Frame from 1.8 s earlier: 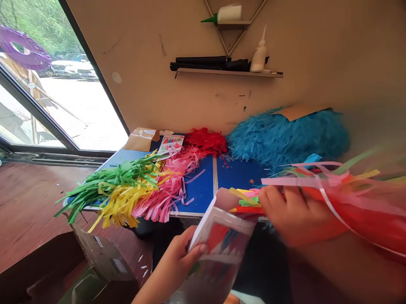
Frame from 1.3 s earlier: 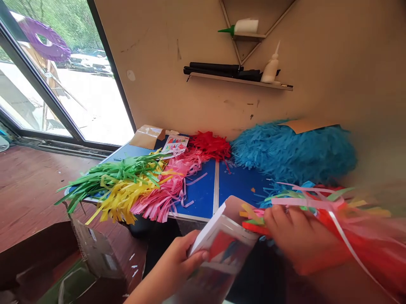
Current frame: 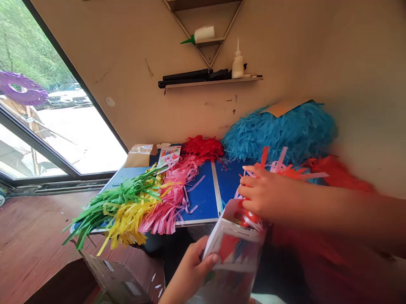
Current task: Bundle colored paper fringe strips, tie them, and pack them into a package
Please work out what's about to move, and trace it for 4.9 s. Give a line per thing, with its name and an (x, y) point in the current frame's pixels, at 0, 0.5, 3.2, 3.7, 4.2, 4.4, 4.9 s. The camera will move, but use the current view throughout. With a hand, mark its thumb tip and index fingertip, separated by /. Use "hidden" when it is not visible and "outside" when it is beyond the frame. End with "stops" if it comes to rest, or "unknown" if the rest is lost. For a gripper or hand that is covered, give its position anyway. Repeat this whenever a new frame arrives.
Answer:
clear plastic package with printed bunting card: (233, 258) (235, 266) (220, 259) (212, 291) (216, 297) (217, 293) (218, 290)
bundle of multicolored paper fringe strips: (270, 190) (278, 212) (238, 200) (237, 224) (246, 239) (254, 248) (253, 261)
left hand: (219, 254)/(219, 257) (223, 258)/(223, 258) (223, 235)/(203, 193) (224, 272)/(209, 217) (229, 282)/(216, 223) (235, 287)/(220, 226) (237, 291)/(224, 227)
right hand: (254, 206)/(253, 206) (269, 245)/(260, 247) (250, 267)/(245, 228) (240, 274)/(229, 263) (263, 251)/(257, 218) (260, 267)/(237, 231) (252, 261)/(246, 264)

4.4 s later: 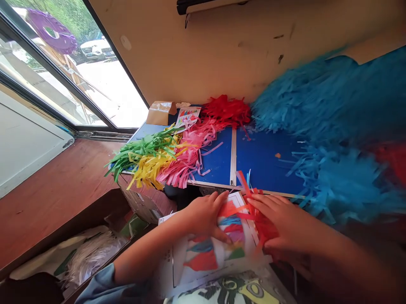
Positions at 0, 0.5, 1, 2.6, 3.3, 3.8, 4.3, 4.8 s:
clear plastic package with printed bunting card: (214, 243) (215, 242) (220, 244) (218, 239) (229, 227) (223, 221) (226, 219) (221, 217)
bundle of multicolored paper fringe strips: (260, 220) (256, 229) hidden hidden hidden hidden hidden hidden
left hand: (231, 244)/(228, 192) (234, 248)/(232, 194) (232, 252)/(233, 196) (217, 252)/(222, 195) (228, 234)/(222, 189) (224, 228)/(216, 187) (218, 226)/(211, 189) (215, 219)/(204, 186)
right hand: (262, 236)/(245, 201) (255, 229)/(248, 230) unknown

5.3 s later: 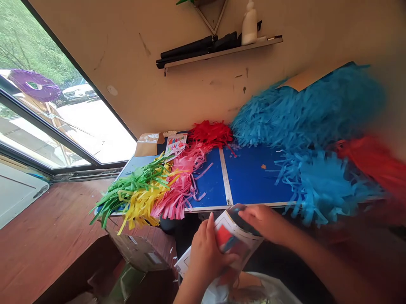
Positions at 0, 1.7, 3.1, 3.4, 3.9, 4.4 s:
clear plastic package with printed bunting card: (230, 243) (261, 294) (252, 293) (254, 303) outside (251, 302)
bundle of multicolored paper fringe strips: hidden (269, 264) (257, 262) (261, 276) (263, 295) (255, 277)
left hand: (231, 252)/(212, 213) (228, 263)/(228, 248) (217, 271)/(222, 255) (217, 282)/(205, 258) (220, 297)/(219, 284) (217, 278)/(214, 274)
right hand: (234, 212)/(238, 227) (276, 289)/(290, 238) (287, 265)/(285, 239) (289, 283)/(294, 255) (289, 303)/(296, 281) (283, 269)/(280, 260)

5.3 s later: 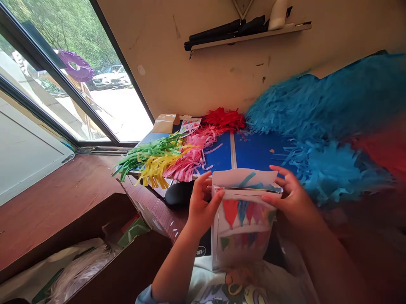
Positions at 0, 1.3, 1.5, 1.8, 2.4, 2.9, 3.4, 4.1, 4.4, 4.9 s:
clear plastic package with printed bunting card: (244, 221) (241, 223) (244, 222) (243, 219) (247, 219) (238, 218) (237, 219) (238, 221) (239, 220) (240, 230)
bundle of multicolored paper fringe strips: hidden hidden hidden hidden (246, 208) (241, 201) (237, 196) (235, 198) (237, 199) (240, 219)
left hand: (223, 191)/(213, 175) (219, 194)/(221, 183) (221, 189)/(221, 183) (228, 191)/(222, 182) (232, 180)/(241, 176) (227, 178)/(229, 180) (219, 182)/(230, 183) (211, 184)/(222, 185) (220, 188)/(221, 189) (229, 202)/(230, 200)
right hand: (262, 194)/(269, 171) (263, 195)/(268, 185) (261, 193)/(269, 187) (266, 192)/(266, 181) (260, 184)/(256, 183) (250, 175)/(245, 180) (250, 180)/(250, 188) (258, 182)/(257, 190) (259, 186)/(256, 191) (243, 197)/(256, 208)

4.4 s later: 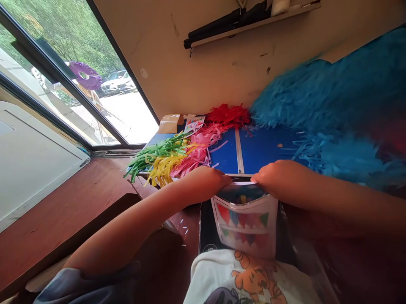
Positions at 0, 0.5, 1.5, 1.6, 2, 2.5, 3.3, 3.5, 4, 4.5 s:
clear plastic package with printed bunting card: (246, 218) (246, 228) (261, 237) (259, 237) (261, 236) (261, 233) (263, 235) (263, 236) (260, 233) (254, 230)
bundle of multicolored paper fringe strips: (244, 197) (246, 217) (258, 235) (259, 234) (261, 235) (261, 233) (263, 238) (262, 239) (260, 237) (260, 227)
left hand: (225, 186)/(227, 187) (235, 201)/(235, 198) (238, 202)/(234, 210) (240, 203)/(236, 210) (231, 205)/(228, 214) (234, 205)/(228, 217) (232, 207)/(226, 218) (232, 207)/(228, 217) (232, 208)/(230, 217) (234, 210)/(242, 203)
right hand: (266, 183)/(263, 188) (248, 194)/(263, 205) (258, 206)/(260, 215) (264, 206)/(269, 215) (270, 208)/(275, 220) (283, 207)/(293, 220) unknown

